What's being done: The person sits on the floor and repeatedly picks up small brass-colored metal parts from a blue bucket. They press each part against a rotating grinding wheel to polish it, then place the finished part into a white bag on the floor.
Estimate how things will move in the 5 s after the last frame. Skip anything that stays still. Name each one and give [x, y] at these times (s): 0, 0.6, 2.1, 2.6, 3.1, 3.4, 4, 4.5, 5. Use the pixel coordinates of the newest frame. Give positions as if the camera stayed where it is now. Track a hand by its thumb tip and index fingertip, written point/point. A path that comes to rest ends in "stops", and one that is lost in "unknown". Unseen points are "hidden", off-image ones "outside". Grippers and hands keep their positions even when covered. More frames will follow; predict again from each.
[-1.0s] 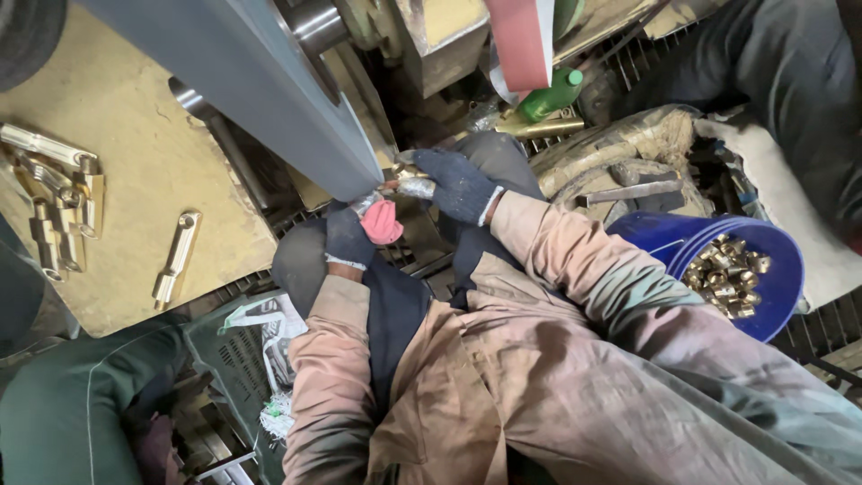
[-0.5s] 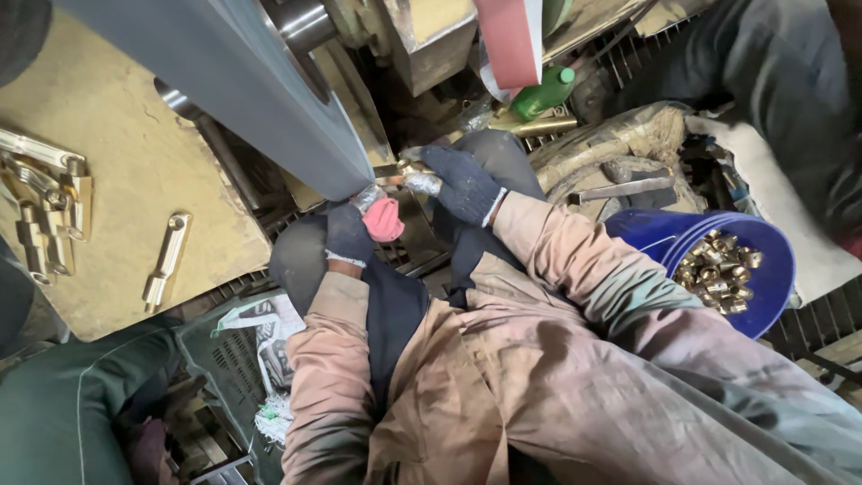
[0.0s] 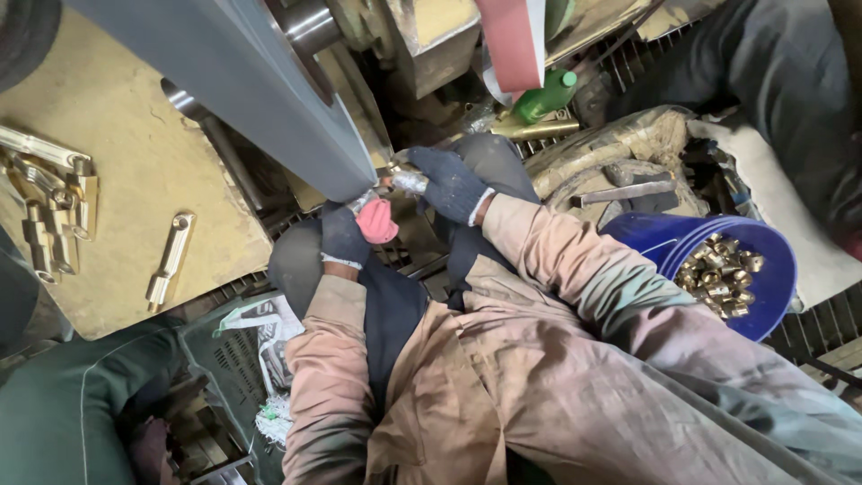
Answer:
brass lever handle: [380, 183] [378, 185] [440, 264] [439, 273] [424, 263] [391, 225] [377, 209] [379, 213] [361, 270]
left hand: [385, 208]/[374, 193] [383, 208]/[371, 194] [400, 266]/[411, 248] [385, 276]/[385, 254] [395, 276]/[399, 251] [372, 236]/[375, 218] [359, 212]/[365, 208] [358, 219]/[366, 210] [328, 287]/[322, 268]
right hand: [402, 180]/[401, 164] [395, 174]/[401, 167] [471, 290]/[459, 247] [471, 302]/[451, 250] [447, 299]/[427, 261] [411, 257]/[404, 234] [395, 236]/[382, 221] [402, 239]/[392, 229] [407, 268]/[394, 246]

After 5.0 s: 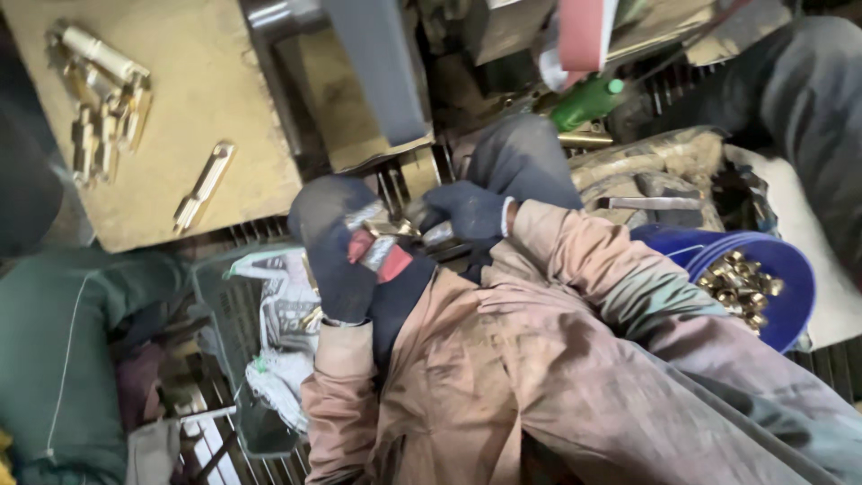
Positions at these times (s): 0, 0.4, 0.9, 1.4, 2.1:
brass lever handle: [388, 228] [248, 292] [318, 343] hidden hidden
left hand: [354, 237]/[351, 219] [235, 305]/[218, 298] [330, 331]/[319, 348] [330, 333]/[316, 325] [181, 219]/[169, 209]
right hand: [430, 238]/[421, 215] [436, 228]/[425, 207] stops

